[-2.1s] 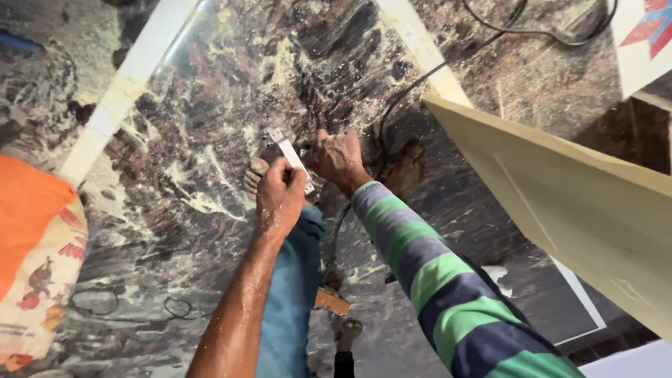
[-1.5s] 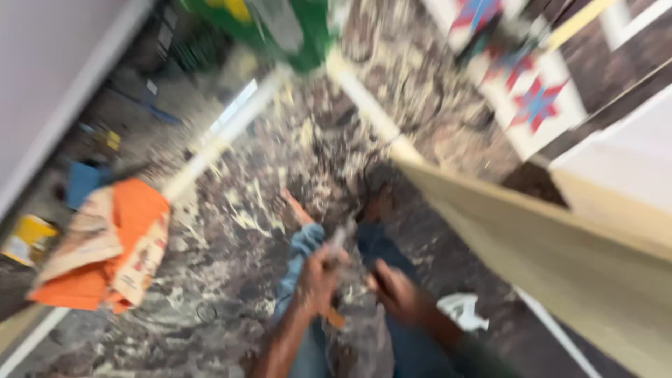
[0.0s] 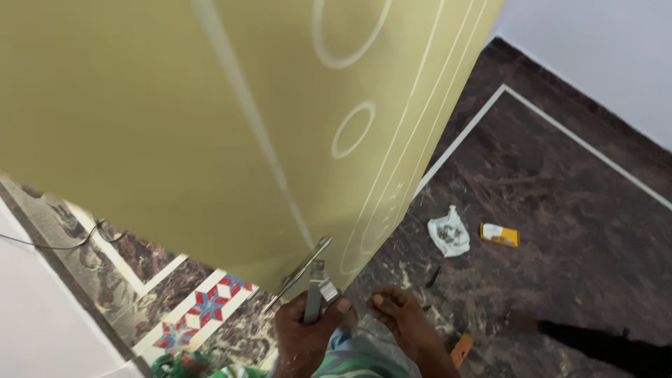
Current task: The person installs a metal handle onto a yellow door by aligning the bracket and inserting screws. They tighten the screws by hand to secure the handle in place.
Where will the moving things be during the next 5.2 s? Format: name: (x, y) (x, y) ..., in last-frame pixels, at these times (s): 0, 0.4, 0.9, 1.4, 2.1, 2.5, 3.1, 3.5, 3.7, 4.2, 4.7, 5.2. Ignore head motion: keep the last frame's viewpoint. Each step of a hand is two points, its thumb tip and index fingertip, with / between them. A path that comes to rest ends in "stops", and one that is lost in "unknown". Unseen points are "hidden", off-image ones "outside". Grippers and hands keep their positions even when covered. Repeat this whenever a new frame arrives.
metal door handles (pair held together): (317, 295) (315, 283) (296, 283) (296, 278) (284, 280) (279, 279) (282, 278) (275, 287) (269, 286) (274, 261) (268, 275) (267, 289)
small metal screw: hidden (362, 270) (321, 274) (324, 273) (297, 270) (297, 267) (300, 261) (298, 263) (292, 265) (324, 257) (300, 262) (294, 265)
left hand: (342, 306)/(340, 309) (341, 292)/(334, 296) (322, 291)/(316, 293) (324, 286)/(320, 288) (301, 286)/(297, 290) (302, 289)/(303, 284) (295, 287)/(304, 287) (292, 289)/(288, 279) (289, 289)/(286, 280) (286, 277)/(301, 277) (285, 287)/(292, 278) (290, 295)/(286, 285)
right hand: (378, 296)/(373, 295) (370, 272)/(366, 271) (333, 281)/(336, 278) (324, 284)/(330, 279) (303, 273)/(309, 270) (298, 274)/(304, 274) (304, 267)/(306, 261) (300, 271)/(305, 264) (294, 273)/(300, 265) (332, 265)/(332, 259) (304, 268)/(312, 259) (298, 270)/(308, 262)

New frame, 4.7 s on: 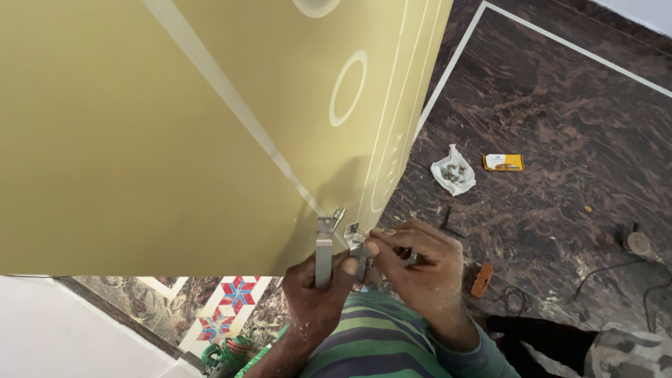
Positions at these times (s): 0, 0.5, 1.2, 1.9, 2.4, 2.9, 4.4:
metal door handles (pair held together): (330, 256) (335, 270) (348, 287) (345, 279) (343, 268) (368, 264) hidden
small metal screw: (364, 236) (359, 241) (356, 252) (359, 252) (355, 242) (368, 237) hidden
left hand: (350, 263)/(353, 253) (357, 270)/(352, 262) (355, 277)/(351, 282) (360, 274)/(343, 279) (354, 262)/(342, 269) (371, 254)/(361, 271) (403, 306)/(400, 302)
right hand: (370, 242)/(375, 231) (365, 245)/(371, 235) (364, 249)/(371, 252) (364, 253)/(375, 252) (364, 253)/(364, 239) (377, 236)/(379, 230) (419, 325)/(419, 316)

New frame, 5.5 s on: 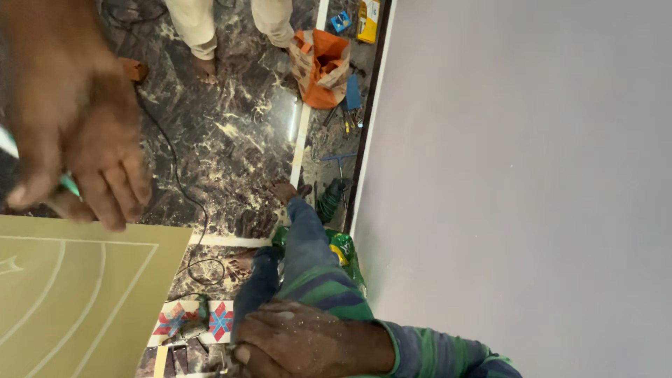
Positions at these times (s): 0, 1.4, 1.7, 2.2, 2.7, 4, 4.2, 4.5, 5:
small metal screw: hidden (144, 360) (163, 358) (156, 352) (160, 372) outside (123, 376) outside outside
left hand: (205, 330)/(192, 335) outside outside outside outside outside outside outside outside
right hand: (249, 361)/(238, 344) (154, 358)/(140, 344) (147, 359)/(139, 347) (153, 350)/(127, 351) outside/(126, 373) outside (118, 376)/outside outside outside

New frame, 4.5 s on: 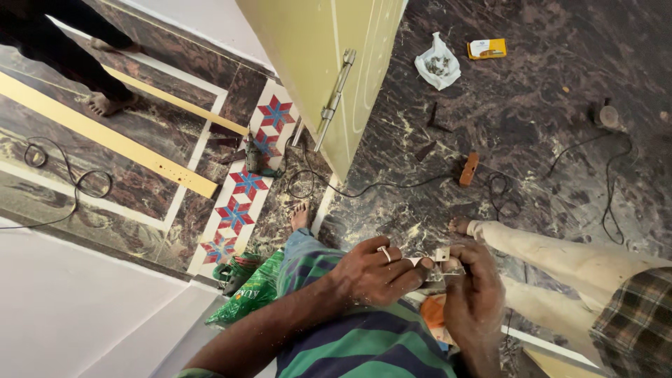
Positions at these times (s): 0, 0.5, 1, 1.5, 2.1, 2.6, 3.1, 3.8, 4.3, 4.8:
metal door handles (pair held together): (422, 266) (423, 266) (402, 260) (371, 209) (372, 204) (395, 219) (395, 231) (395, 230) (408, 242) (411, 246)
small metal screw: (452, 273) (443, 263) (426, 265) (400, 213) hidden hidden hidden hidden hidden hidden
left hand: (418, 275)/(421, 271) (419, 273)/(406, 273) (404, 266)/(405, 262) (378, 217)/(372, 217) (380, 217)/(372, 211) (403, 229)/(394, 231) (414, 250)/(400, 242) (407, 243)/(401, 238) (416, 245)/(398, 249) (422, 247)/(413, 253)
right hand: (451, 265)/(451, 253) (444, 267)/(449, 252) (438, 250)/(430, 245) (402, 220)/(408, 208) (414, 203)/(409, 198) (427, 221)/(425, 214) (428, 229)/(425, 220) (431, 227)/(427, 215) (437, 213)/(436, 217) (446, 216)/(439, 243)

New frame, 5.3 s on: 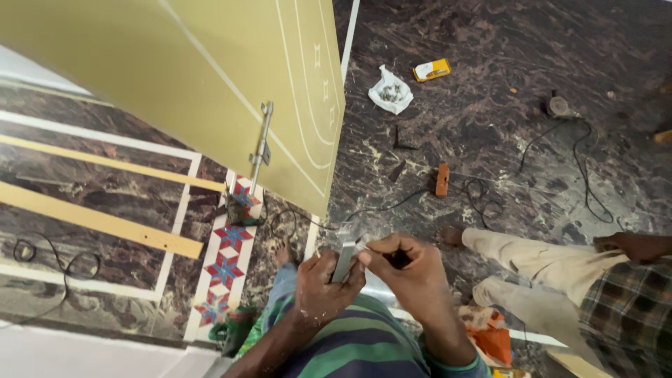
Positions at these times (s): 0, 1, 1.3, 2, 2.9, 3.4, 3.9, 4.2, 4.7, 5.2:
metal door handles (pair held together): (345, 259) (275, 224) (282, 219) (288, 168) (276, 155) (270, 137) (256, 127) (256, 129) (241, 154) (253, 120)
small metal screw: hidden hidden hidden (278, 135) (267, 94) (245, 76) (221, 67) (222, 70) (225, 70) (226, 76)
left hand: (362, 267)/(351, 264) (299, 227)/(295, 226) (297, 228)/(296, 217) (302, 166)/(293, 163) (300, 148)/(294, 142) (287, 133)/(283, 138) (271, 118)/(265, 120) (267, 121)/(261, 121) (253, 141)/(243, 134) (267, 111)/(256, 107)
right hand: (368, 252)/(370, 250) (340, 217)/(326, 220) (309, 188)/(296, 192) (288, 136)/(285, 131) (277, 93)/(277, 88) (253, 77)/(254, 71) (229, 69)/(232, 61) (230, 71)/(231, 63) (229, 75)/(231, 65) (232, 73)/(235, 73)

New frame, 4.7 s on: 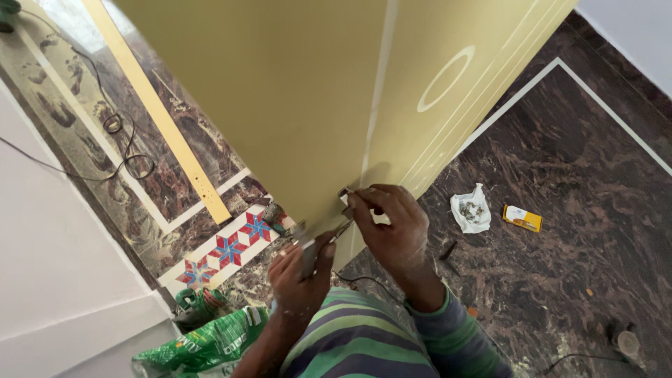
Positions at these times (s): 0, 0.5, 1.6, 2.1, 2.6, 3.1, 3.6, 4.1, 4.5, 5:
metal door handles (pair held together): (312, 252) (342, 226) (388, 219) (423, 244) (374, 290) (375, 313) (375, 326) (425, 334) (335, 302) (397, 259)
left hand: (329, 247)/(326, 237) (358, 228)/(352, 219) (395, 222)/(394, 224) (435, 248)/(429, 243) (376, 282)/(380, 294) (376, 306)/(396, 298) (383, 336)/(398, 341) (423, 342)/(433, 331) (351, 305)/(354, 313) (410, 265)/(404, 267)
right hand: (351, 197)/(359, 193) (355, 193)/(357, 192) (441, 207)/(423, 233) (466, 241)/(470, 236) (441, 275)/(424, 287) (414, 298)/(397, 300) (414, 302)/(393, 304) (412, 299)/(401, 309) (491, 338)/(479, 343) (519, 313)/(506, 322)

